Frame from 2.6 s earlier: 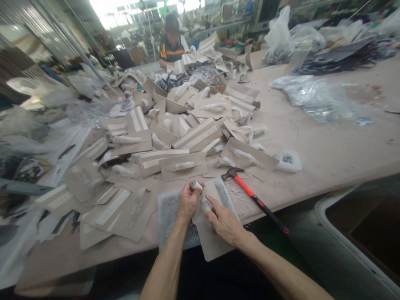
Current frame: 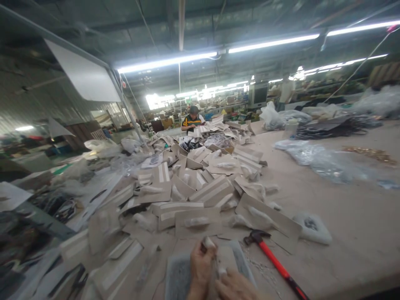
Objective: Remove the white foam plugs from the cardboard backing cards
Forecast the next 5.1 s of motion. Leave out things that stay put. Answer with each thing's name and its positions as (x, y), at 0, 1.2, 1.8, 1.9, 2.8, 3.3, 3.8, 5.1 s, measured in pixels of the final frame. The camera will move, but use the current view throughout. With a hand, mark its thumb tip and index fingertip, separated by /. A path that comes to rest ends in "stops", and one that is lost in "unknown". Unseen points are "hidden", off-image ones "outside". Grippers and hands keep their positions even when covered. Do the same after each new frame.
claw hammer with red and black handle: (274, 261) (274, 261) (274, 261) (274, 261) (276, 267) (260, 247) (261, 231) (250, 288)
white-wrapped metal punch: (208, 244) (213, 242) (215, 243) (215, 244) (216, 245) (219, 249) (220, 250) hidden
beige card with wrapped handle: (223, 271) outside outside outside outside outside outside (166, 247)
left hand: (214, 243)/(211, 243) (219, 244)/(217, 240) (220, 247)/(219, 244) (220, 247)/(219, 244) (221, 249)/(221, 246) (223, 255)/(224, 251) (223, 255)/(224, 251) (200, 252)/(205, 255)
right hand: (217, 298)/(217, 298) (223, 263)/(225, 272) (227, 276)/(226, 269) (239, 270)/(238, 264) (284, 281)/(288, 281) (263, 264)/(268, 275) (256, 248)/(260, 257) (200, 247)/(198, 248)

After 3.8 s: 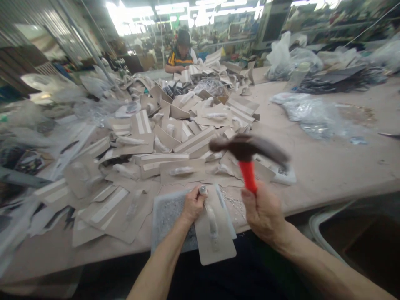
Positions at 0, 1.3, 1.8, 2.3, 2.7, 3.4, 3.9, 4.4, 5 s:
claw hammer with red and black handle: (250, 179) (228, 222) (228, 222) (228, 222) (228, 222) (238, 194) (243, 202) (238, 188) (222, 197)
white-wrapped metal punch: (203, 192) hidden hidden hidden (180, 190) (197, 185) (199, 185) (201, 188) (203, 190)
beige card with wrapped handle: (214, 226) (147, 193) hidden hidden hidden hidden hidden hidden hidden
beige card with wrapped handle: (132, 215) (132, 215) (129, 214) (169, 175) (206, 218) (210, 223) stops
left hand: (205, 195)/(207, 193) (186, 193)/(189, 195) unknown
right hand: (238, 192)/(240, 198) (182, 192)/(181, 193) (133, 199)/(133, 198) (180, 171)/(182, 162) (207, 215)/(206, 207) (234, 202)/(236, 197) (246, 212)/(248, 211) (237, 199)/(239, 207) (230, 199)/(233, 205)

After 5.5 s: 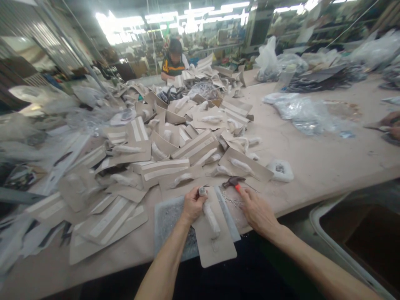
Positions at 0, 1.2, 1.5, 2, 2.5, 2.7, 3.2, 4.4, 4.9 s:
claw hammer with red and black handle: (239, 188) (254, 208) (254, 208) (254, 208) (254, 208) (254, 208) (254, 208) (225, 195) (222, 192)
white-wrapped metal punch: (202, 193) (193, 193) (196, 192) (197, 189) (197, 191) (196, 190) (198, 191) hidden hidden
right hand: (242, 206)/(238, 198) (201, 216)/(200, 201) (202, 216)/(205, 214) (201, 210)/(202, 213) (202, 211)/(204, 214) (202, 211)/(204, 214) (208, 209)/(209, 202) (228, 204)/(229, 206) unknown

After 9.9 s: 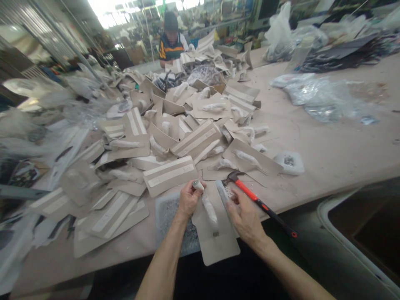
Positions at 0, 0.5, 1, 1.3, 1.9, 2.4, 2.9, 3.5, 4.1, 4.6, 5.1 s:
claw hammer with red and black handle: (259, 203) (250, 198) (226, 194) (250, 175) (239, 182) (254, 203) (254, 203) (246, 192) (251, 198) (274, 156) (244, 191)
white-wrapped metal punch: (198, 185) (200, 185) (203, 189) (203, 189) (203, 189) (170, 170) (200, 187) (200, 184) (206, 185) (207, 186) (206, 188)
left hand: (203, 188)/(203, 185) (205, 190)/(206, 187) (206, 192)/(207, 191) (205, 192)/(207, 191) (206, 194)/(208, 190) (180, 172)/(177, 170) (206, 189)/(204, 185) (205, 186)/(206, 184) (208, 189)/(210, 189) stops
right hand: (230, 201)/(230, 190) (253, 207)/(255, 208) (235, 199)/(240, 204) (242, 192)/(244, 196) (239, 206)/(229, 194) (216, 209)/(213, 206) (207, 202)/(209, 201) (241, 194)/(244, 189) (245, 194)/(248, 202) (259, 178)/(258, 182) (250, 198)/(252, 201)

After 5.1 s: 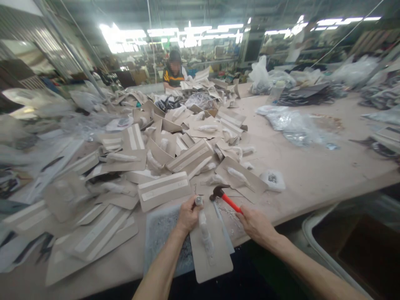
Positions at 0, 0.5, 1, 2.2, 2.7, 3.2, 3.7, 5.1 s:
claw hammer with red and black handle: (234, 205) (244, 218) (244, 218) (244, 218) (232, 200) (241, 222) (226, 203) (248, 214)
white-wrapped metal punch: (199, 202) (181, 196) hidden (188, 194) (195, 197) (196, 196) (199, 199) (179, 189)
beige card with wrapped handle: (240, 177) (240, 177) (240, 177) (208, 234) (209, 235) (209, 235) (209, 235) (205, 222)
left hand: (201, 205)/(204, 202) (187, 197)/(185, 195) (182, 207)/(180, 206) (193, 197)/(191, 193) (199, 198)/(199, 196) (201, 200)/(200, 195) (201, 203)/(203, 200) (187, 190)/(185, 188)
right hand: (239, 211)/(241, 214) (208, 224)/(205, 210) (193, 196)/(191, 186) (205, 226)/(200, 211) (229, 214)/(231, 201) (238, 226)/(239, 226) (233, 211)/(237, 216) (204, 224)/(202, 225)

